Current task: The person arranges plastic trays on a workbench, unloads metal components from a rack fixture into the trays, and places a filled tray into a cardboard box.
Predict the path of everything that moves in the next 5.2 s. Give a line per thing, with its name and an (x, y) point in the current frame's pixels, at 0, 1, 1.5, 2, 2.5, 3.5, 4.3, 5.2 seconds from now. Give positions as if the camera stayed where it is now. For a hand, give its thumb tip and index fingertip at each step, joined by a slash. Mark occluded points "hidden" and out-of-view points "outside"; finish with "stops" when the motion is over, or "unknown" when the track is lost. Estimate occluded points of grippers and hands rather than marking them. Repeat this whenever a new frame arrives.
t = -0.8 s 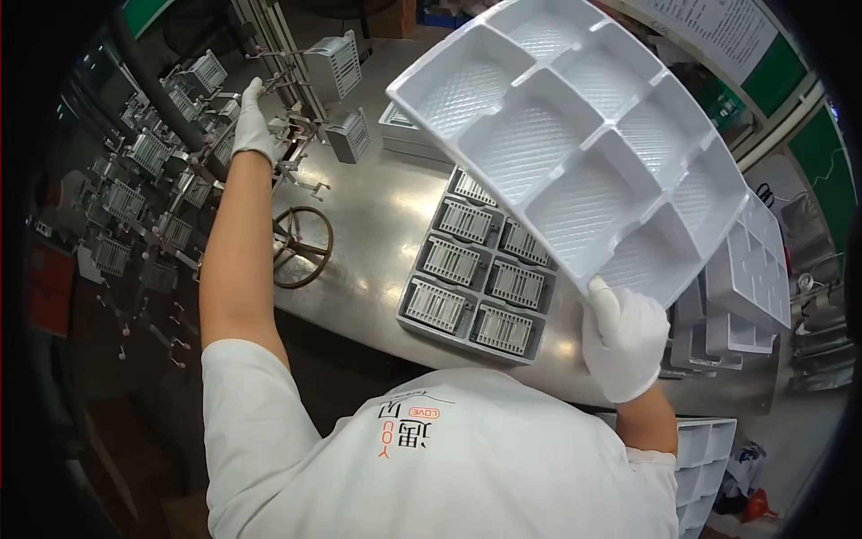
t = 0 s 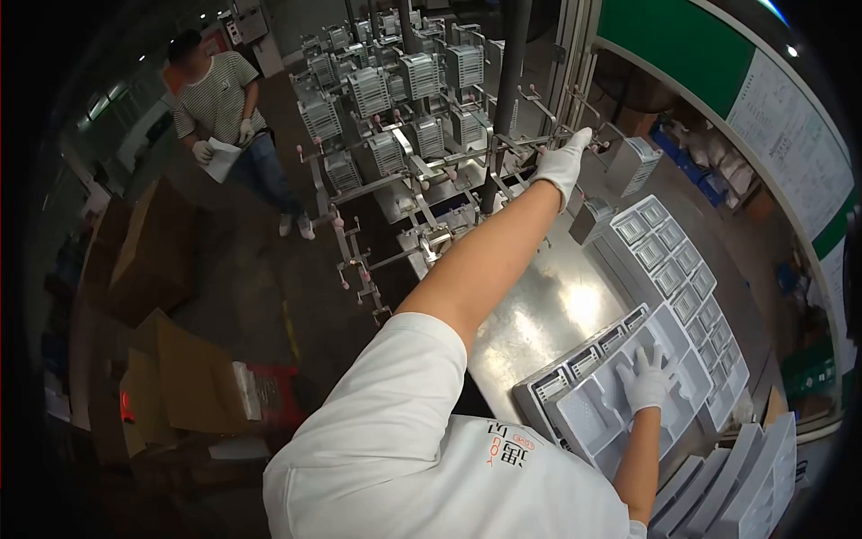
slotted silver metal component: (590, 220) (595, 223) (598, 225) (594, 219) (598, 243) (658, 322) stops
slotted silver metal component: (633, 164) (633, 164) (633, 164) (633, 164) (633, 164) (633, 164) (638, 156) (680, 283)
left hand: (588, 133)/(554, 157) (575, 200)/(551, 205) (568, 216)/(561, 233) (586, 197)/(590, 209) (594, 198)/(592, 209) (617, 138)/(620, 155) (630, 134)/(638, 154) (635, 135)/(625, 150)
right hand: (621, 368)/(642, 348) (614, 360)/(627, 345) (590, 238)/(628, 215) (585, 226)/(617, 212) (600, 241)/(617, 233) (662, 337)/(681, 318) (625, 169)/(670, 162) (670, 303)/(670, 294)

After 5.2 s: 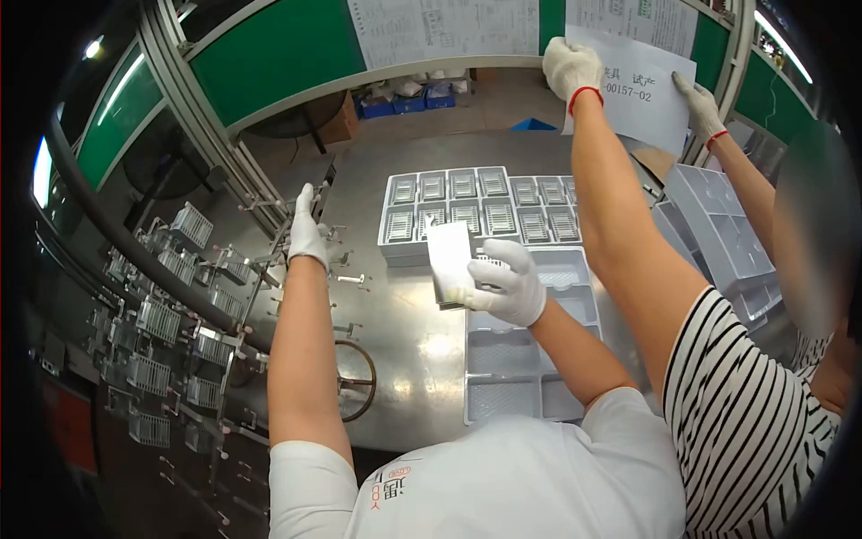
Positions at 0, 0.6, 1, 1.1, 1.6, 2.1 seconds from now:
slotted silver metal component: (451, 264) (544, 253) (556, 266) stops
left hand: (306, 186)/(319, 198) (305, 184)/(319, 194) (304, 184)/(317, 197) (303, 185)/(318, 198) (322, 218)/(325, 212) (373, 480)/(379, 475)
right hand: (466, 280)/(450, 289) (554, 263)/(545, 221) (526, 293)/(522, 256) (522, 299)/(523, 260) (502, 302)/(512, 257) (497, 293)/(513, 249)

